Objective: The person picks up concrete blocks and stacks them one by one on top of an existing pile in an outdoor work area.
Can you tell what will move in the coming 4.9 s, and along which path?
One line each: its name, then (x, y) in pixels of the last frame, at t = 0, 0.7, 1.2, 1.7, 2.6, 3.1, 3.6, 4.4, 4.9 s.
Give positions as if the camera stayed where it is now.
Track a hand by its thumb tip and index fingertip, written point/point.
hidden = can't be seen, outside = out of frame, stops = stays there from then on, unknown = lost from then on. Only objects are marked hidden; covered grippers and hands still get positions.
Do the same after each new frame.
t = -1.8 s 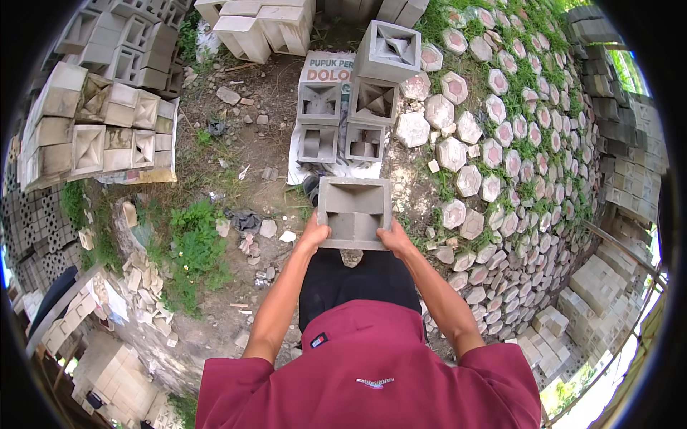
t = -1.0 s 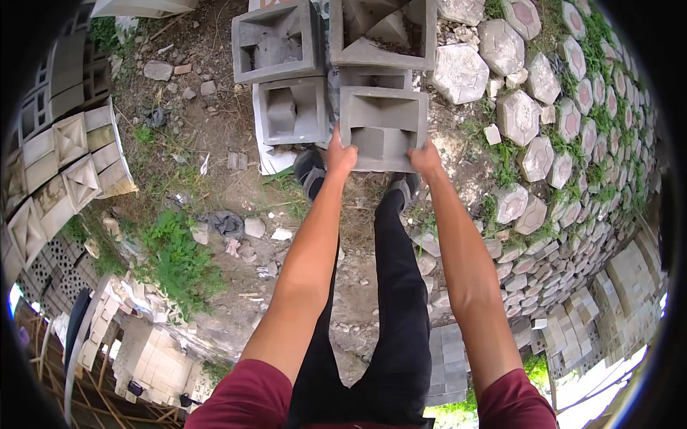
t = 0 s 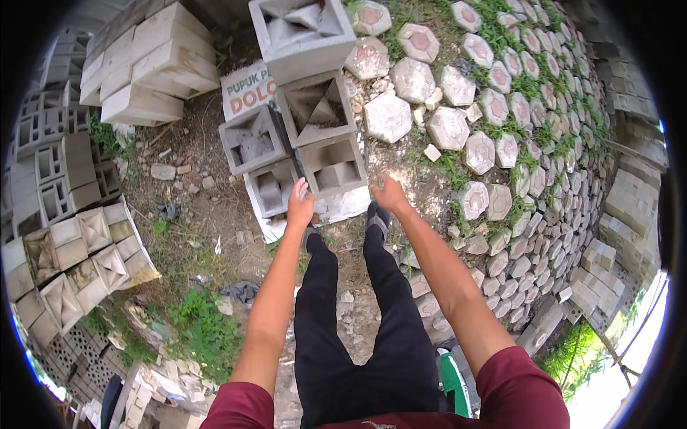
left hand: (311, 196)/(303, 178) (408, 293)/(427, 265) (544, 258)/(549, 243) (589, 227)/(589, 218) unknown
right hand: (372, 186)/(379, 176) (486, 317)/(484, 303) (564, 282)/(562, 269) (573, 256)/(569, 246) (640, 154)/(635, 151) (641, 123)/(637, 120) (637, 119)/(634, 117) unknown

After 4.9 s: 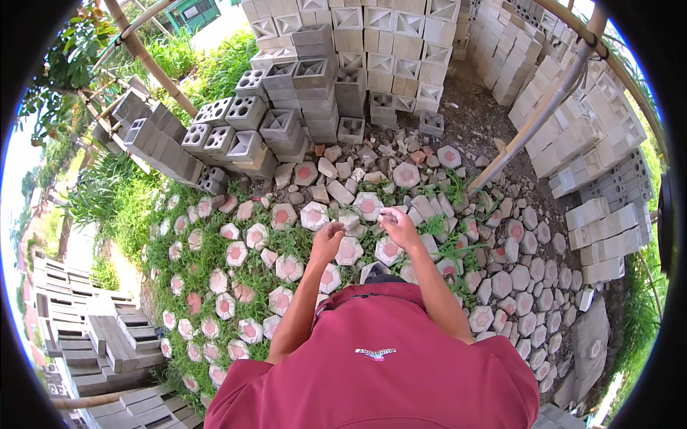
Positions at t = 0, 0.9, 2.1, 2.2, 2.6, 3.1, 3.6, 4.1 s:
light gray square concrete ventilation block: (349, 77) (349, 77) (349, 77) (349, 77) (349, 84) (365, 83) (376, 101) (372, 114)
left hand: (340, 234)/(341, 226) (363, 150)/(364, 148) (357, 88)/(354, 98) (356, 87)/(352, 97) (358, 91)/(346, 99) (368, 95)/(357, 100) (386, 112)/(373, 121) (382, 125)/(380, 142)
right hand: (380, 220)/(381, 213) (399, 147)/(401, 148) (362, 73)/(364, 66) (360, 74)/(360, 66) (355, 78)/(355, 76) (373, 80)/(374, 80) (389, 98)/(383, 100) (378, 104)/(368, 109)

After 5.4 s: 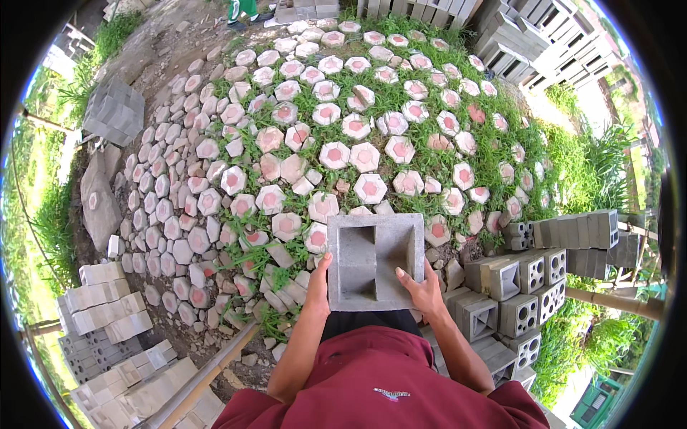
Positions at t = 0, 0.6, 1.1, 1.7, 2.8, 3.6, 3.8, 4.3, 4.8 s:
light gray square concrete ventilation block: (376, 262) (351, 176) (320, 111) (345, 52) outside outside outside outside outside
left hand: (328, 255)/(344, 254) (300, 174)/(317, 178) (280, 109)/(291, 120) (304, 60)/(310, 69) outside/(302, 5) outside outside outside outside
right hand: (399, 274)/(412, 253) (382, 182)/(397, 168) (364, 111)/(371, 110) (397, 42)/(382, 49) outside outside outside outside outside

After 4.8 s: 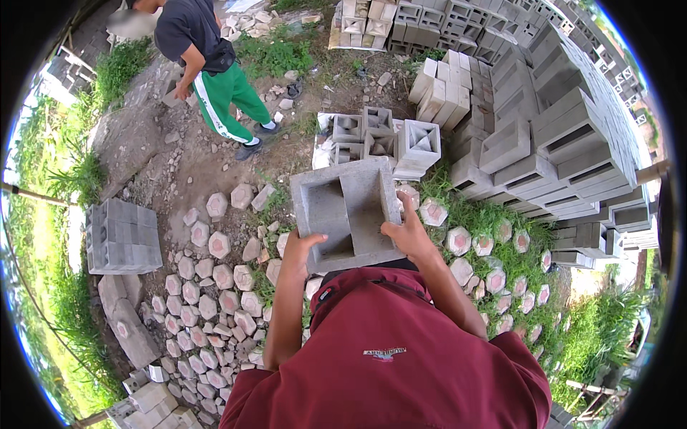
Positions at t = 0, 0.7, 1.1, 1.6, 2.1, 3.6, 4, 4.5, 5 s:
light gray square concrete ventilation block: (348, 214) (345, 85) (356, 62) (337, 62) (321, 114) (382, 151) (385, 144) stops
left hand: (322, 238)/(321, 226) (316, 100)/(317, 100) (329, 65)/(333, 65) (318, 53)/(321, 54) (309, 98)/(312, 105) (375, 137)/(381, 140) (385, 129)/(387, 130) (347, 102)/(345, 111) (338, 125)/(336, 131)
right hand: (385, 227)/(394, 195) (367, 84)/(385, 80) (370, 63)/(389, 72) (337, 70)/(353, 83) (318, 122)/(327, 136) (377, 161)/(384, 168) (380, 155)/(390, 165) (327, 130)/(334, 138) (304, 155)/(306, 162)

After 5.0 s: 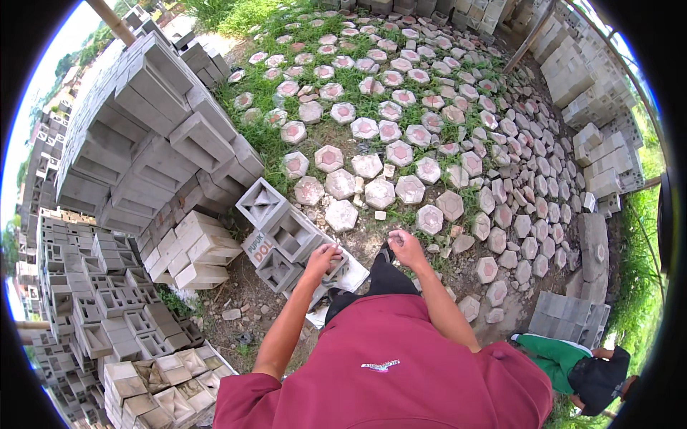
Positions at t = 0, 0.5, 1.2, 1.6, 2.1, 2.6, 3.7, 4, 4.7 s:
left hand: (335, 245)/(339, 246) (386, 173)/(383, 169) (386, 87)/(385, 88) (382, 53)/(381, 55) (392, 14)/(391, 16) (406, 10)/(406, 12) outside outside outside
right hand: (391, 237)/(391, 232) (420, 170)/(418, 165) (421, 97)/(420, 98) (415, 66)/(414, 67) (422, 26)/(422, 27) (432, 17)/(432, 18) outside outside outside

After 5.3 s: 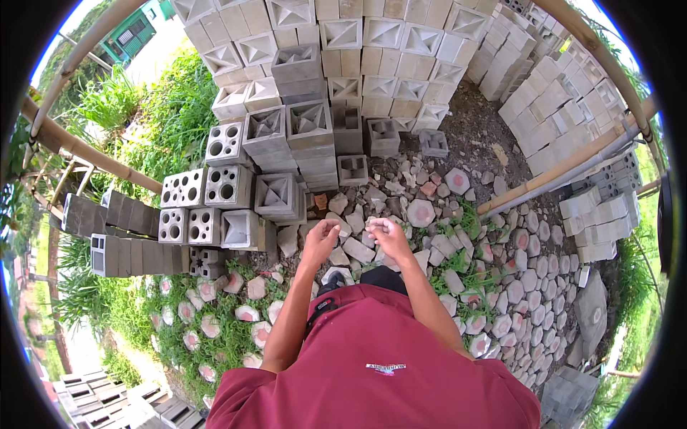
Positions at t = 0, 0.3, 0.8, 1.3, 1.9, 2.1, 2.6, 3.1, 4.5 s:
gray square concrete ventilation block: (346, 119) (346, 119) (346, 119) (346, 119) (346, 119) (346, 119) (346, 119) (346, 128) (388, 222)
left hand: (337, 228)/(338, 223) (366, 219)/(364, 217) (395, 180)/(390, 179) (389, 172)/(386, 173) (372, 156)/(370, 159) (365, 147)/(363, 148) (348, 137)/(340, 147) (355, 141)/(348, 145) (413, 222)/(404, 229)
right hand: (371, 227)/(371, 224) (406, 211)/(405, 206) (420, 178)/(417, 177) (406, 169)/(404, 169) (388, 136)/(386, 137) (377, 127)/(374, 128) (347, 115)/(344, 107) (353, 119)/(349, 115) (385, 197)/(364, 207)

